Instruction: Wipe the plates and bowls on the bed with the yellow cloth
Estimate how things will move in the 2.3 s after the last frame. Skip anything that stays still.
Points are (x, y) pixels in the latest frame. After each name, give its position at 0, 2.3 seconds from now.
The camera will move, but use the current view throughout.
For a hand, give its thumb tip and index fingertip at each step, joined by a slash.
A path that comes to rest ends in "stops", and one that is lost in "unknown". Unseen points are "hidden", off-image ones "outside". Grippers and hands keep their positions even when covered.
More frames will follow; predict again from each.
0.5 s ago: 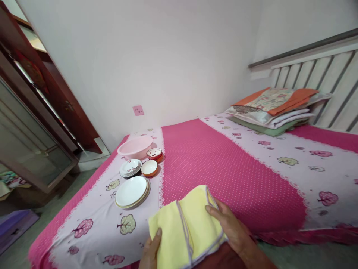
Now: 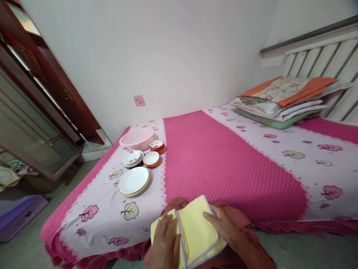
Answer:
yellow cloth: (189, 232) (169, 242)
left hand: (174, 234)/(175, 218) (158, 230)/(157, 229)
right hand: (201, 213)/(197, 211) (171, 254)/(165, 229)

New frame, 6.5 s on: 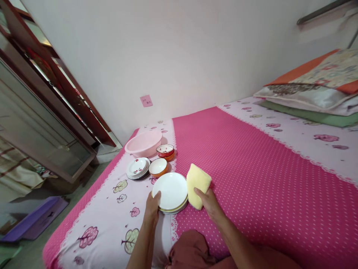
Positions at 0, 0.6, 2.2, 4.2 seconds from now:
left hand: (162, 191)/(160, 188) (152, 179)/(154, 185) (135, 174)/(138, 174) (133, 178)/(135, 179)

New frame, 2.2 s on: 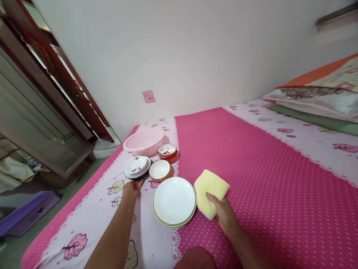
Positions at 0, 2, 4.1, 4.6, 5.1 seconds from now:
yellow cloth: (211, 193) (210, 193) (210, 193) (210, 192) (226, 189)
stack of floral plates: (137, 167) (136, 173) (136, 192) (132, 191) (132, 191)
left hand: (132, 174)/(135, 174) (130, 179)/(132, 179) (143, 174)/(140, 174) (135, 166)/(133, 165) (153, 233)/(155, 228)
right hand: (206, 192)/(205, 189) (206, 193)/(205, 189) (206, 193)/(204, 191) (206, 192)/(204, 189) (228, 187)/(224, 184)

